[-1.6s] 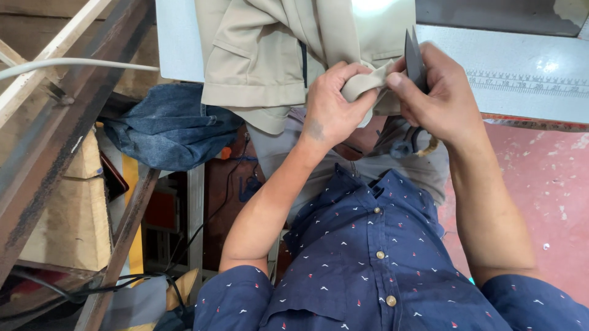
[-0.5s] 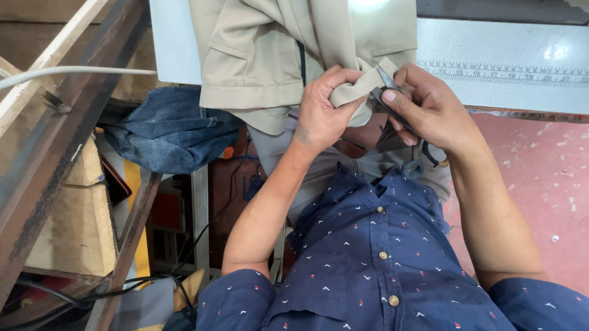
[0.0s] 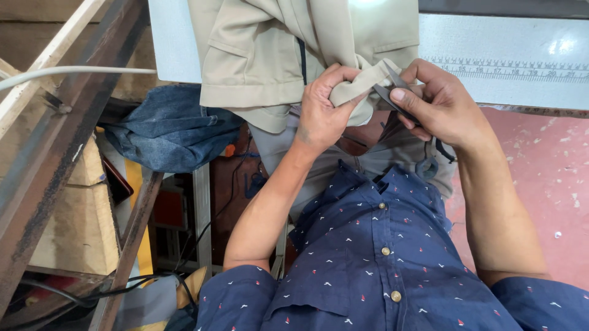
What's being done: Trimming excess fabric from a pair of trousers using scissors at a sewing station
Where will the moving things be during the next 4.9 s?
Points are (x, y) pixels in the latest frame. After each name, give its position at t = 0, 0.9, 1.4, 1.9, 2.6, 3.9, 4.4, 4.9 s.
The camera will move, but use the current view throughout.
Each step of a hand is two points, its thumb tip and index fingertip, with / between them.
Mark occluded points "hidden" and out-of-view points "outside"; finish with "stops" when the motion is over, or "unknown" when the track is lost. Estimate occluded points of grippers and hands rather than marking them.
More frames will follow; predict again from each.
large dark tailor's scissors: (402, 97) (421, 91) (395, 90) (393, 85) (385, 87) (393, 97) (390, 93) (388, 91)
beige trousers: (308, 51) (305, 38) (305, 48) (304, 47) (304, 48) (303, 51) stops
left hand: (368, 90)/(367, 86) (367, 75)/(364, 73) (356, 84)/(358, 78) (353, 76)/(349, 70) (357, 87)/(356, 78) (355, 94)/(365, 81) (357, 95)/(366, 88) (356, 99)/(366, 91)
right hand: (393, 94)/(405, 99) (390, 86)/(396, 90) (373, 85)/(378, 95) (365, 81)/(379, 96) (382, 87)/(382, 89) (389, 103)/(389, 108) (382, 94)/(393, 99) (378, 99)/(391, 102)

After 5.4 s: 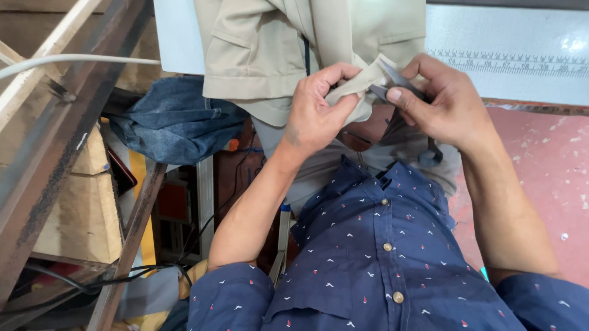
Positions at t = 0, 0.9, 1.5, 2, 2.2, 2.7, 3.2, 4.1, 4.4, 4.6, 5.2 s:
large dark tailor's scissors: (407, 89) (414, 87) (416, 86) (416, 80) (421, 85) (412, 85) (418, 81) (413, 78) (413, 80) (412, 80) (409, 83)
left hand: (357, 88)/(369, 84) (368, 85)/(371, 81) (372, 82)/(376, 81) (368, 85)/(371, 83) (367, 86)/(372, 82) (367, 89)/(373, 85) (363, 90)/(371, 86) (371, 85)/(373, 81) stops
right hand: (390, 91)/(406, 91) (398, 93)/(414, 94) (398, 90)/(414, 93) (397, 83)/(415, 85) (399, 88)/(416, 87) (390, 85)/(410, 86) (395, 85)/(413, 82) (392, 80)/(413, 81) (390, 84)/(410, 83) stops

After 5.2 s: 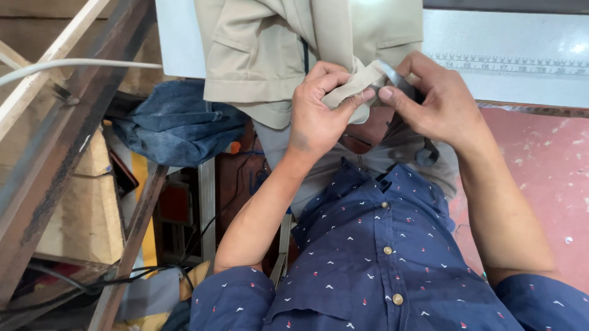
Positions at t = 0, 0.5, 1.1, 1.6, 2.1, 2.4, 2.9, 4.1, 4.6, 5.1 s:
large dark tailor's scissors: (405, 88) (405, 85) (414, 84) (401, 92) (461, 62) (520, 7) outside outside stops
beige trousers: (313, 44) (313, 45) (312, 45) (314, 45) (312, 48) (312, 40) (305, 19) (462, 16) outside outside
left hand: (371, 90)/(360, 86) (367, 88)/(368, 78) (363, 93)/(363, 87) (364, 93)/(364, 85) (353, 104)/(359, 95) (380, 81)/(379, 60) (402, 30)/(404, 5) unknown
right hand: (385, 89)/(403, 89) (383, 85)/(401, 88) (391, 84)/(411, 87) (380, 91)/(396, 96) (434, 53)/(452, 63) (487, 7)/outside outside (452, 52)/(449, 41) unknown

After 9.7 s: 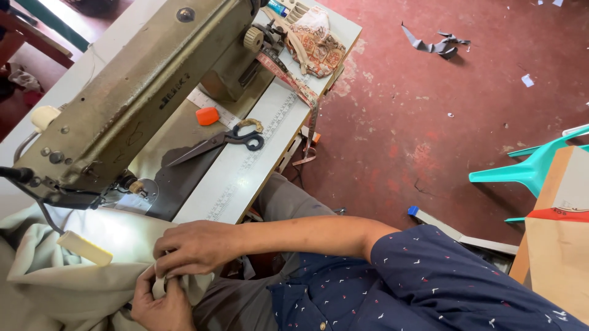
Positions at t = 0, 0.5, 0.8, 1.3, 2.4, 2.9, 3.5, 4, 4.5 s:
beige trousers: (106, 276) (107, 276) (109, 276) (103, 302) (134, 313) (126, 318) stops
left hand: (168, 270)/(162, 267) (173, 270)/(163, 263) (179, 267)/(166, 261) (187, 258)/(174, 253) (181, 259)/(174, 258) (178, 267)/(159, 260) (184, 266)/(171, 258) stops
right hand: (167, 275)/(161, 274) (168, 268)/(174, 266) (178, 268)/(179, 265) (190, 264)/(169, 257) (189, 216)/(194, 215) (184, 255)/(185, 254) (192, 256)/(191, 259) (191, 231)/(195, 230) (182, 263)/(180, 266)

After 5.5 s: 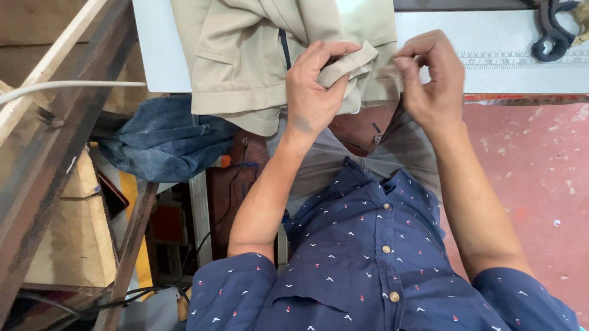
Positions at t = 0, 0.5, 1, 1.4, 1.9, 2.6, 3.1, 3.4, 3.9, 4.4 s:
large dark tailor's scissors: (552, 28) (552, 28) (552, 28) (552, 28) outside (571, 55) (511, 87) (500, 91) (460, 85) (439, 85)
beige trousers: (283, 51) (282, 50) (278, 43) (279, 43) (320, 2) (308, 1) (310, 1) (303, 0) outside (282, 22)
left hand: (343, 70)/(356, 51) (331, 86)/(324, 82) (321, 75)/(316, 66) (330, 72)/(326, 55) (379, 42)/(368, 41) (375, 49)/(369, 43) (383, 56)/(374, 49) (384, 55)/(374, 49) (395, 60)/(383, 44) (397, 70)/(397, 56)
right hand: (401, 55)/(402, 58) (352, 77)/(353, 65) (356, 89)/(363, 78) (384, 26)/(386, 9) outside (502, 58)/(523, 22) (467, 93)/(460, 80) (448, 97)/(448, 81) (433, 94)/(439, 89) (424, 94)/(427, 99)

